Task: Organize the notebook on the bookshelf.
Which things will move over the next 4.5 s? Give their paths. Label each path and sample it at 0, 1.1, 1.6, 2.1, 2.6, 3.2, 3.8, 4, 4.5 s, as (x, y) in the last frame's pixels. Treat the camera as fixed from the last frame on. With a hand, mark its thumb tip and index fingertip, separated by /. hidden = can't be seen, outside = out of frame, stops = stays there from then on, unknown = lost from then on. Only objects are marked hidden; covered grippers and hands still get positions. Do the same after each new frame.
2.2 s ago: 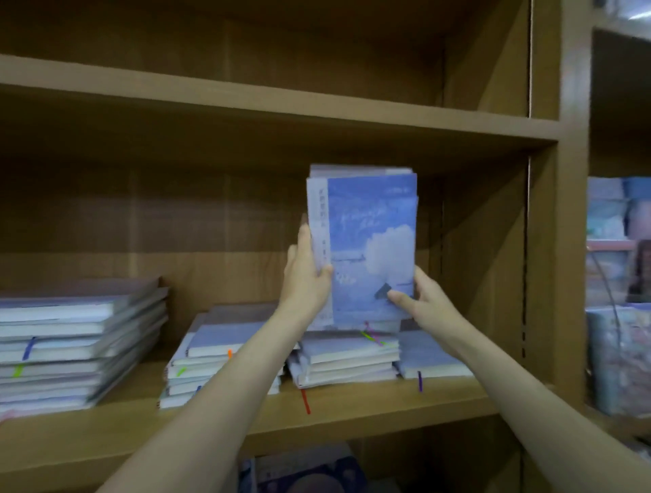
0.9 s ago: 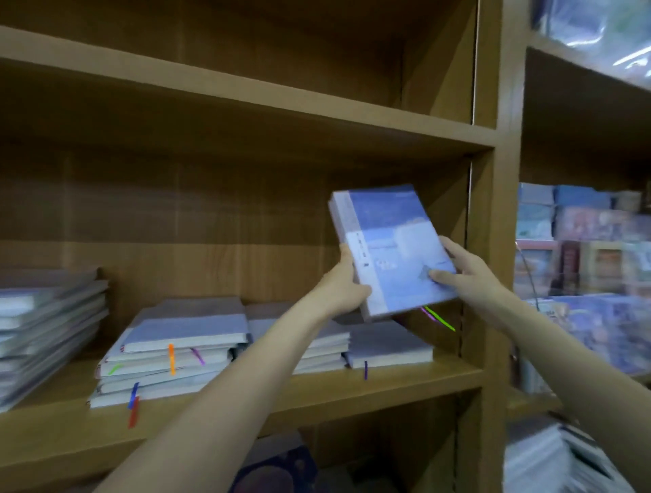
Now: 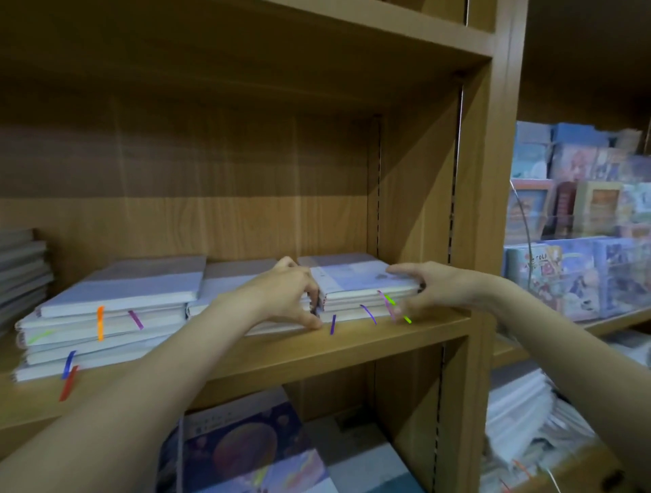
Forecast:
bunch of blue cloud-cover notebooks: (354, 281) (362, 272) (370, 272) (365, 272) (365, 272) (359, 270) (348, 254) (346, 268) (342, 240)
left hand: (324, 322)/(318, 312) (360, 301)/(345, 295) (364, 296)/(343, 289) (359, 306)/(342, 268) (349, 310)/(347, 286) (357, 302)/(351, 282) (210, 284)/(219, 275) (226, 321)/(235, 278) (232, 313)/(244, 278)
right hand: (391, 311)/(383, 274) (417, 261)/(398, 262) (402, 287)/(391, 266) (411, 286)/(394, 265) (417, 273)/(408, 272) (354, 303)/(345, 267) (360, 268)/(365, 238) (369, 286)/(352, 231) (373, 251)/(370, 232)

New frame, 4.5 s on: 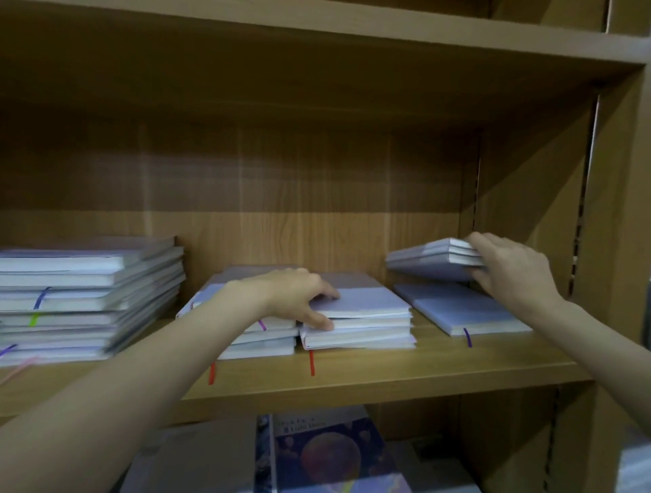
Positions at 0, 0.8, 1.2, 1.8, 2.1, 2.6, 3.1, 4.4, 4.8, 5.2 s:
bunch of blue cloud-cover notebooks: (439, 259) (414, 249) (446, 229) (340, 299) (345, 307) stops
plain lavender notebook: (356, 295) (370, 274) (344, 201) (282, 173) (401, 186) (487, 293) (478, 298) (468, 291) (439, 258) (337, 285)
notebook with blue, green and yellow cover: (361, 322) (376, 284) (354, 229) (290, 188) (409, 199) (508, 318) (499, 320) (476, 306) stops
left hand: (335, 324)/(343, 291) (347, 290)/(370, 288) (308, 240)/(352, 214) (245, 217)/(286, 184) (341, 225)/(396, 202) (468, 285)/(483, 262) (458, 255)/(429, 270) (437, 256)/(425, 286) (370, 244)/(378, 254) (273, 288)/(279, 287)
right hand: (476, 273)/(474, 253) (446, 269)/(447, 240) (480, 242)/(488, 215) (335, 331)/(344, 304) (436, 246)/(443, 170) (515, 314)/(523, 282) (478, 322)/(463, 293) (477, 313)/(463, 288) (478, 263)/(450, 240) (337, 303)/(338, 285)

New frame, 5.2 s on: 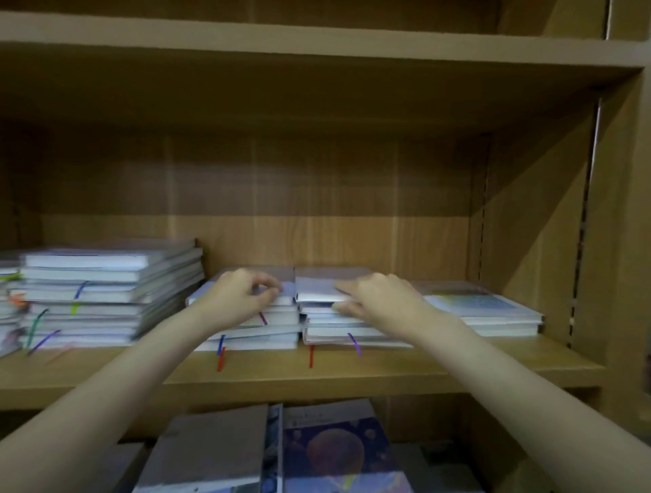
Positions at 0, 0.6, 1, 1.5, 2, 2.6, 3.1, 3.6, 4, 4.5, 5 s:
bunch of blue cloud-cover notebooks: (341, 315) (341, 315) (341, 315) (338, 263) (344, 277) (359, 257) (359, 262) (346, 312) stops
plain lavender notebook: (336, 285) (333, 285) (330, 286) (332, 242) (343, 262) (360, 239) (360, 243) (348, 289) stops
pale lilac patterned notebook: (346, 338) (346, 338) (346, 338) (346, 338) (337, 296) (352, 279) (353, 284) (330, 329) stops
thin pink notebook with red ribbon: (351, 345) (351, 345) (351, 345) (351, 345) (351, 345) (344, 319) (364, 325) (355, 349) (361, 339) (378, 344) (378, 344)
left hand: (276, 286)/(283, 286) (308, 304)/(305, 294) (309, 314)/(312, 303) (299, 335)/(301, 301) (317, 297)/(334, 253) (315, 259)/(336, 240) (312, 264)/(337, 247) (270, 290)/(283, 268) (189, 295)/(198, 278) (179, 328)/(194, 304) (177, 323)/(207, 303)
right hand: (335, 301)/(339, 285) (329, 305)/(339, 280) (320, 329)/(328, 280) (331, 261)/(338, 228) (333, 282)/(339, 245) (346, 331)/(359, 322) (388, 355)/(391, 356) (350, 370)/(350, 345) (351, 352)/(367, 337) (241, 328)/(250, 282) (247, 316)/(261, 280)

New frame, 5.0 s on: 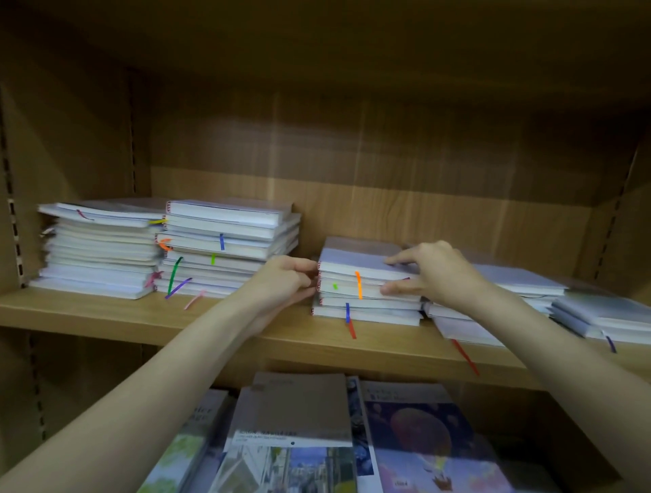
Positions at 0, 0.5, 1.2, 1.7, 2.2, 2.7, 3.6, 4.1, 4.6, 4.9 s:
lavender notebook with orange ribbon: (364, 258) (376, 257) (454, 203) outside (637, 300) (625, 298) (628, 307) stops
thin pale blue notebook with magenta ribbon: (356, 280) (356, 280) (356, 280) (356, 280) (356, 280) (356, 280) (356, 280) (367, 260) (373, 256) (380, 249)
pair of pale notebooks with green and blue ribbons: (364, 296) (364, 296) (364, 296) (364, 296) (364, 296) (364, 296) (364, 296) (367, 292) (375, 282) (382, 276)
left hand: (303, 285)/(327, 269) (309, 283)/(328, 266) (395, 195)/(392, 181) (597, 278)/(588, 275) (595, 310)/(584, 301) (584, 289)/(586, 287) (311, 258)/(328, 272) (323, 257)/(334, 266) (337, 250)/(343, 258) (355, 245)/(355, 249)
right hand: (374, 287)/(380, 253) (384, 285)/(388, 258) (471, 221)/(455, 196) outside outside/(635, 302) (643, 318)/(624, 298) (381, 294)/(380, 258) (387, 275)/(382, 266) (396, 272)/(391, 276) (418, 260)/(396, 242)

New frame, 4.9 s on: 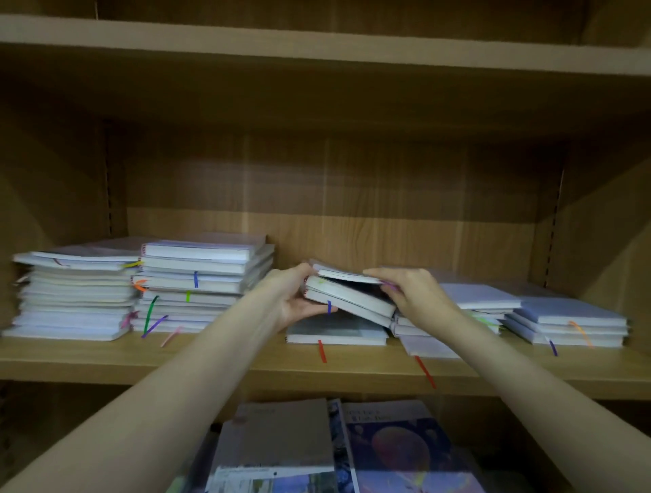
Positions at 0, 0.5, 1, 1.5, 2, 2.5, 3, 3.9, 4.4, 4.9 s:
thin pale blue notebook with magenta ribbon: (348, 274) (350, 286) (329, 309) stops
pair of pale notebooks with green and blue ribbons: (348, 301) (265, 244) (398, 202) (560, 231) (551, 290) (557, 292) (559, 292) (548, 290) (562, 292) (567, 293)
left hand: (321, 274)/(322, 276) (221, 204)/(210, 213) (365, 251)/(362, 197) (533, 269)/(526, 238) (547, 332)/(526, 287) (567, 300)/(536, 299) (526, 266)/(528, 284) (519, 313)/(533, 277) (547, 319)/(547, 280) (535, 314)/(546, 281)
right hand: (381, 283)/(361, 268) (368, 291)/(353, 273) (410, 298)/(418, 242) (605, 284)/(601, 244) (595, 302)/(589, 281) (582, 301)/(569, 282) (586, 307)/(577, 281) (585, 299)/(581, 280) (598, 317)/(594, 306) (561, 321)/(566, 320)

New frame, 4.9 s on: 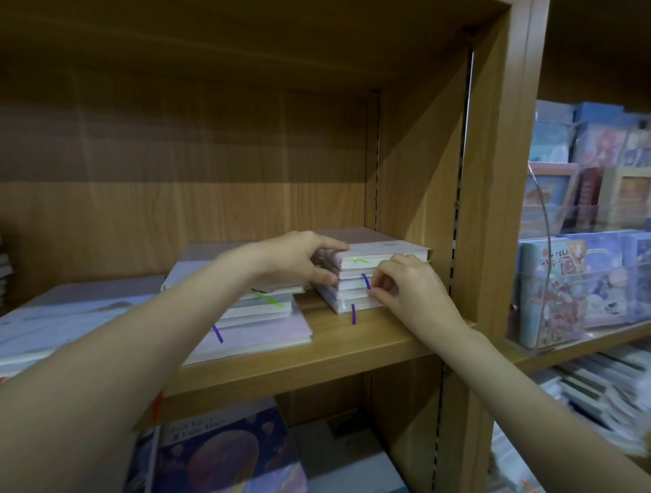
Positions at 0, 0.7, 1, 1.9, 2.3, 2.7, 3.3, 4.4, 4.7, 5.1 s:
plain lavender notebook: (203, 264) (203, 264) (203, 264) (203, 264) (203, 264) (203, 264) (203, 264) (203, 264) (231, 276) (206, 264)
thin pale blue notebook with magenta ribbon: (76, 318) (76, 318) (76, 318) (76, 318) (76, 321) (85, 312) (18, 315) (243, 254) (248, 252) (229, 244)
pair of pale notebooks with green and blue ribbons: (371, 253) (352, 254) (358, 254) (383, 250) stops
grey-green notebook with red ribbon: (25, 367) (25, 367) (25, 367) (25, 367) (25, 367) (59, 351) outside (70, 347) stops
left hand: (337, 282)/(353, 242) (356, 271)/(335, 236) (327, 264)/(319, 234) outside/(11, 315) outside outside/(2, 317) outside (159, 306)/(172, 285) (167, 271)/(177, 268) (142, 233)/(145, 234)
right hand: (364, 284)/(368, 283) (366, 265)/(370, 250) (356, 259)/(363, 239) (60, 357)/(104, 309) (57, 356)/(103, 316) (70, 342)/(103, 316) (0, 356)/(68, 341) (261, 274)/(262, 259) (270, 264)/(277, 252) (273, 267)/(274, 258)

